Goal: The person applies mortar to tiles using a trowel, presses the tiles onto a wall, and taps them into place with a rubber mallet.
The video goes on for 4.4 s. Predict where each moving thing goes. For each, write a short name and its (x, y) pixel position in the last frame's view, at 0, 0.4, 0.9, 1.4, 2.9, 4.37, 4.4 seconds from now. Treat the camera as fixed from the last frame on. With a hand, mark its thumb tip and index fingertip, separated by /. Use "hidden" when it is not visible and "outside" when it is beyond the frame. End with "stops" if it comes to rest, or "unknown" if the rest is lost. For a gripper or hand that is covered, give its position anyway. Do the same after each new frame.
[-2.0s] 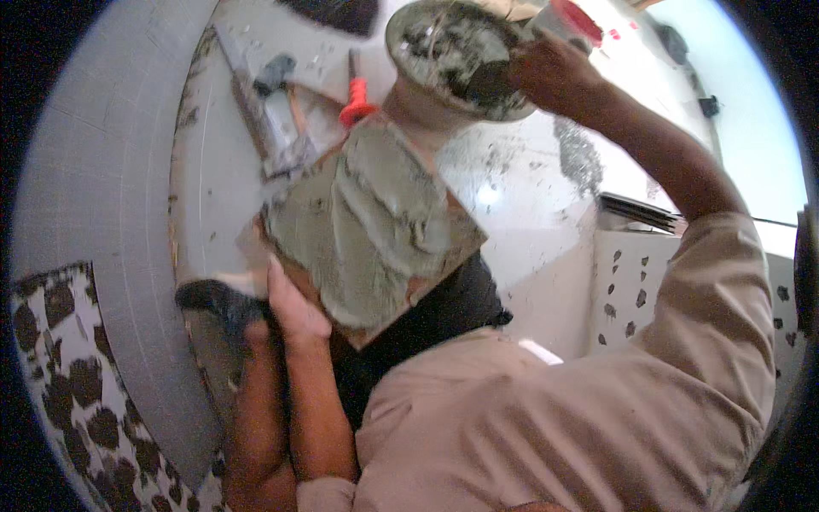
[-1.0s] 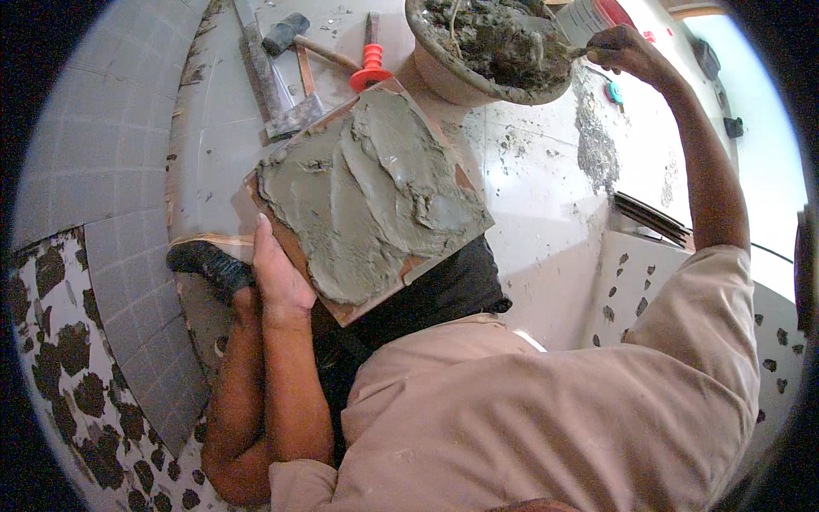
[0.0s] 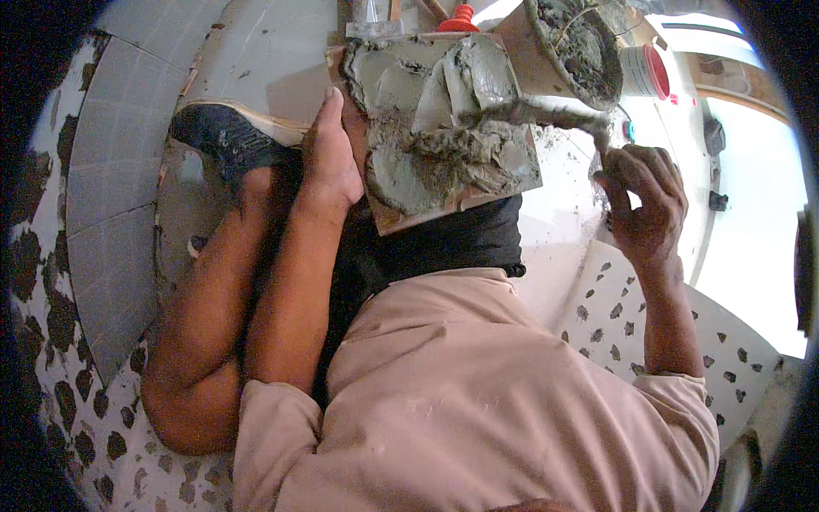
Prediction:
gray grid-pattern tile: (433, 128) (432, 130) (430, 128) (432, 130) (436, 130) (212, 150) (205, 141)
mortar trowel: (544, 113) (532, 175) (533, 157) (486, 205) (609, 75) (650, 123) (650, 123)
left hand: (334, 91)/(362, 86) (338, 84)/(367, 83) (335, 87)/(360, 87) (334, 90)/(350, 93) (329, 85)/(372, 85) (110, 296)/(126, 237) (106, 299)/(120, 239)
right hand: (601, 173)/(609, 159) (588, 195)/(599, 203) (586, 185)/(592, 193) (539, 219)/(540, 221) (653, 112)/(647, 124) outside outside

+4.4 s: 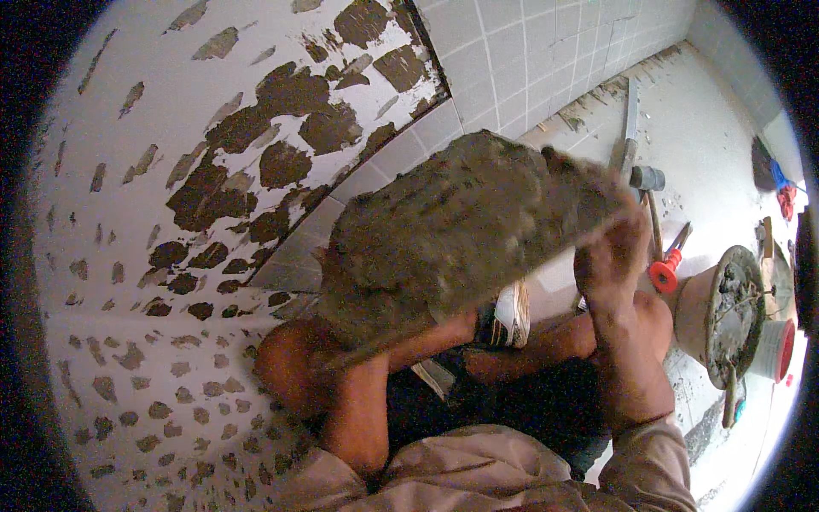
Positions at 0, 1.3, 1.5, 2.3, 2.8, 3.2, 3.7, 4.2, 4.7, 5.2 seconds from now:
gray grid-pattern tile: (463, 241) (319, 118) (316, 119) (313, 124) (322, 91) (322, 93) (302, 95) stops
rubber mallet with wooden handle: (651, 198) (651, 198) (651, 198) (651, 198) (651, 198) (651, 198) (651, 199) (643, 225) (619, 285) (621, 298)
left hand: (321, 247)/(354, 227) (283, 181)/(337, 177) (278, 177)/(324, 170) (288, 187)/(304, 173) (330, 199)/(322, 204) (333, 198)/(329, 202) (318, 211)/(317, 212) (478, 236)/(474, 230) (507, 332)/(480, 326) (436, 274)/(426, 254)
right hand: (569, 199)/(564, 173) (386, 2)/(433, 22) (384, 4)/(431, 25) (378, 18)/(422, 29) (384, 106)/(395, 29) (555, 193)/(562, 188) (644, 217)/(653, 222) (689, 153)/(690, 142) (633, 311)/(644, 294) (597, 341)/(595, 282)

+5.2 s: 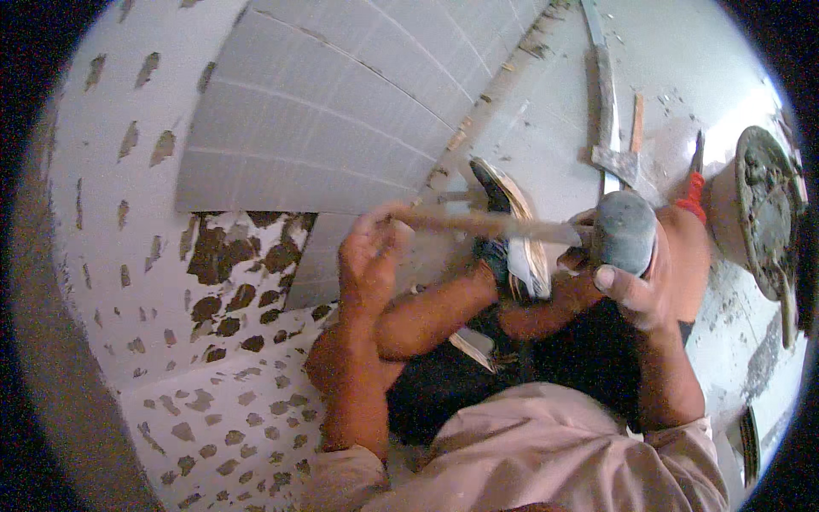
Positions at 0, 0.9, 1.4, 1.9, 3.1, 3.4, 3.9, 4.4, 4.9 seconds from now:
rubber mallet with wooden handle: (569, 233) (432, 177) (452, 205) (432, 169) (414, 205) (394, 200) (375, 227) (367, 202) (371, 155)
right hand: (598, 279)/(591, 211) (457, 258)/(477, 184) (471, 273)/(494, 201) (459, 237)/(495, 156) (457, 292)/(475, 207) (444, 272)/(466, 187) (438, 300)/(447, 219) (433, 287)/(438, 235) (450, 267)/(483, 173)

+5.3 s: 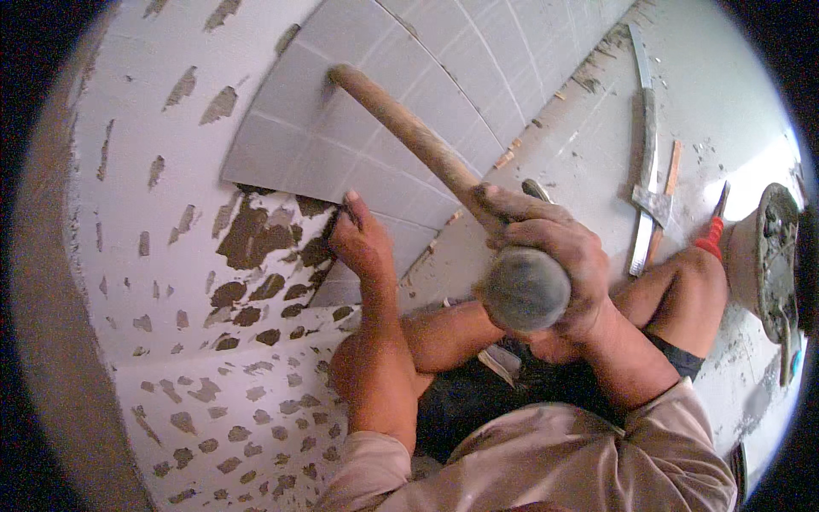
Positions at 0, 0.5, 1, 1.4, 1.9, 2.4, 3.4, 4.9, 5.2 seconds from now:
rubber mallet with wooden handle: (467, 198) (535, 280) (533, 286) (534, 273) (540, 235) (565, 207) (622, 203) (527, 174) (504, 207)
left hand: (353, 196)/(358, 217) (364, 230)/(360, 224) (376, 214)/(371, 211) (372, 211)/(367, 211) (368, 212)/(369, 216) (367, 214)/(366, 218) (373, 224)/(365, 222) (356, 207)/(374, 222) (359, 207)/(375, 222)
right hand: (494, 304)/(509, 224) (535, 350)/(554, 289) (529, 339)/(550, 282) (533, 324)/(556, 270) (536, 298)/(565, 240) (556, 250)/(582, 206) (613, 188)/(631, 155) (545, 314)/(615, 164) (542, 347)/(614, 204)

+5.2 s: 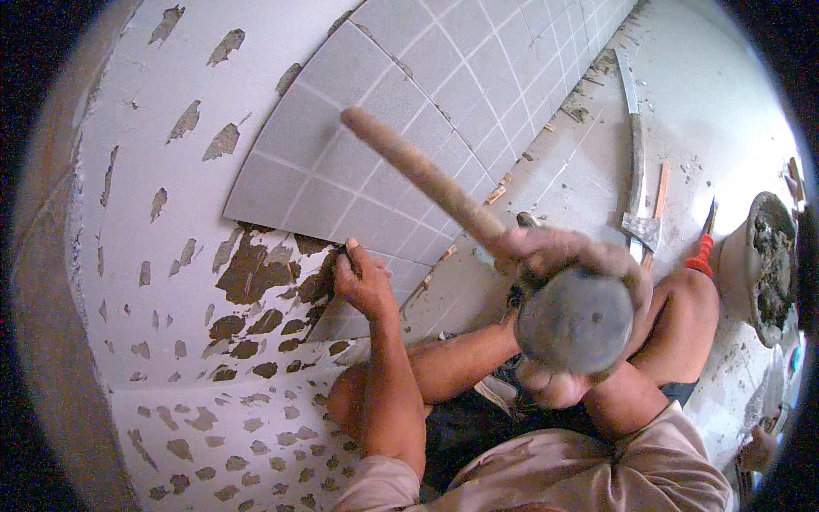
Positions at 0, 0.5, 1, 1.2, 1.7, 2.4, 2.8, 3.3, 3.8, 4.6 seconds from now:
rubber mallet with wooden handle: (499, 243) (497, 256) (590, 216) (587, 217) (584, 223) (583, 227) (579, 223) (583, 240) stops
left hand: (353, 239)/(368, 254) (349, 239)/(367, 251) (366, 251)/(370, 255) (434, 255)/(433, 250) (464, 184)/(468, 155) (468, 175)/(474, 163) (448, 215)/(450, 207) (455, 298)/(445, 303) (472, 300)/(466, 298) (503, 305)/(487, 308)
right hand: (538, 380)/(607, 239) (507, 351)/(561, 247) (581, 265)/(579, 229) (572, 259)/(568, 241) (570, 263)/(566, 255) (570, 272)/(566, 258) (561, 265)/(560, 259) (719, 241)/(724, 228) (703, 244)/(705, 242) (627, 240)/(623, 234)

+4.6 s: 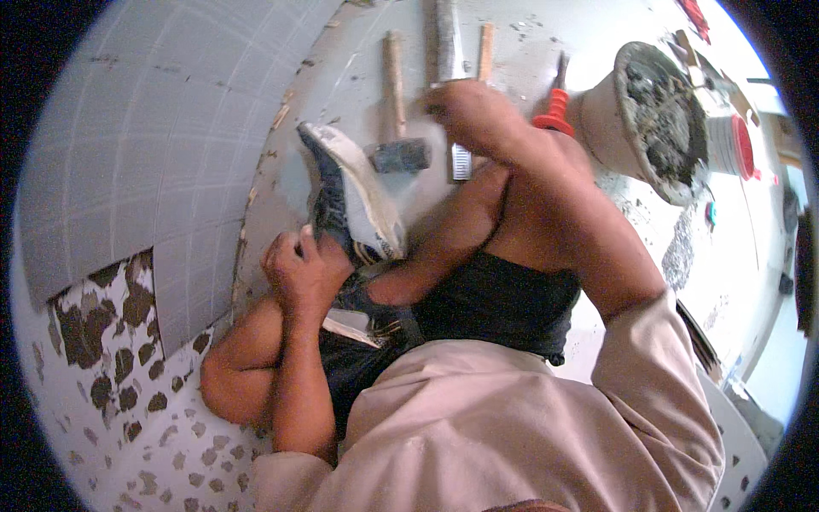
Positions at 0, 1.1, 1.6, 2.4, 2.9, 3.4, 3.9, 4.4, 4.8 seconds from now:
left hand: (320, 234)/(307, 243) (304, 234)/(296, 246) (310, 235)/(303, 247) (310, 229)/(302, 240) (310, 231)/(300, 243) (310, 237)/(305, 248) (308, 237)/(299, 245) (303, 233)/(293, 242) (300, 233)/(293, 244)
right hand: (442, 115)/(437, 110) (628, 237)/(635, 240) (638, 230)/(640, 237) (638, 232)/(639, 238) (638, 225)/(640, 233) (633, 224)/(636, 230) (632, 225)/(634, 230) (638, 220)/(635, 224) (693, 216)/(672, 189)

